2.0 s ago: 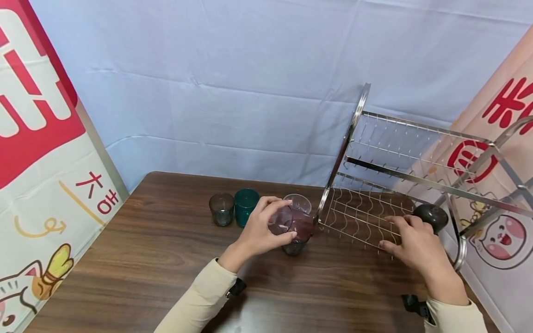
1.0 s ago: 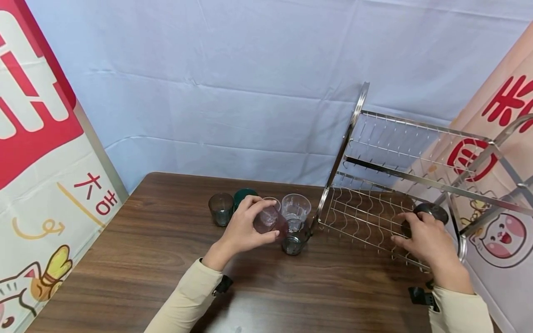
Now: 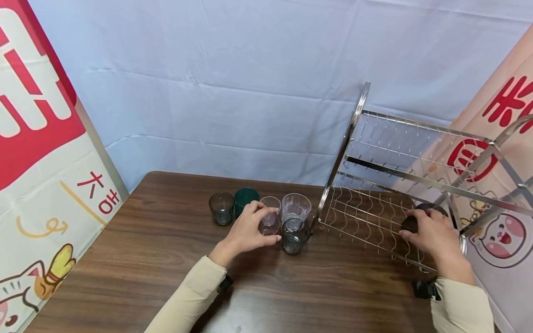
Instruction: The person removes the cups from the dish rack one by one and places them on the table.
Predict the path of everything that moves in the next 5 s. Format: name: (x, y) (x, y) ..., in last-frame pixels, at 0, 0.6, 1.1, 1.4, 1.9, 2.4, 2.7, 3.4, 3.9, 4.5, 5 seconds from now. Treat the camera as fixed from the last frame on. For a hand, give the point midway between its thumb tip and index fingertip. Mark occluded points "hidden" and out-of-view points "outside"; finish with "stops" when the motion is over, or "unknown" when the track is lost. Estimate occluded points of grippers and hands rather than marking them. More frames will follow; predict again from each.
tall black cup: (422, 221) (422, 221) (422, 220) (421, 220) (419, 222) (419, 222) (420, 220) (408, 220) (399, 223) (385, 223) (377, 221)
left hand: (286, 224) (288, 222) (289, 220) (290, 219) (291, 219) (291, 219) (290, 215) (299, 218) (310, 223) (319, 225) (327, 223)
right hand: (411, 222) (415, 218) (419, 214) (420, 210) (424, 208) (423, 209) (425, 205) (412, 209) (407, 211) (393, 213) (389, 213)

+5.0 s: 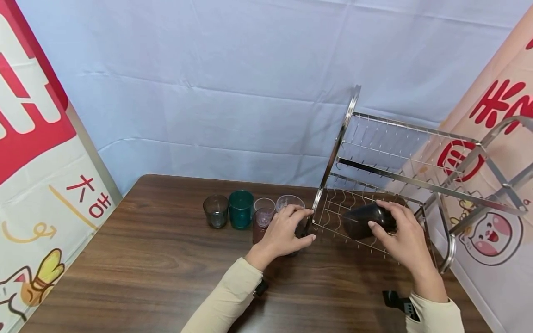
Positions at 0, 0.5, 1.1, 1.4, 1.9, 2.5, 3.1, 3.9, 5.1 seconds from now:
tall black cup: (369, 221) (362, 219) (352, 220) (346, 221) (335, 221) (331, 225) (312, 226) (293, 231) (257, 238)
left hand: (320, 224) (322, 223) (327, 222) (328, 223) (324, 222) (322, 224) (313, 222) (298, 224) (269, 233)
right hand: (381, 214) (378, 212) (374, 213) (369, 214) (360, 213) (362, 213) (344, 227) (329, 229) (309, 233)

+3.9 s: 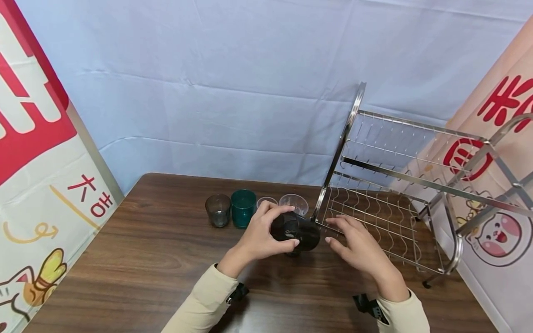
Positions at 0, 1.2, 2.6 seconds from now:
tall black cup: (297, 231) (261, 239) (242, 227)
left hand: (302, 225) (273, 233) (255, 223)
right hand: (333, 229) (313, 233) (293, 227)

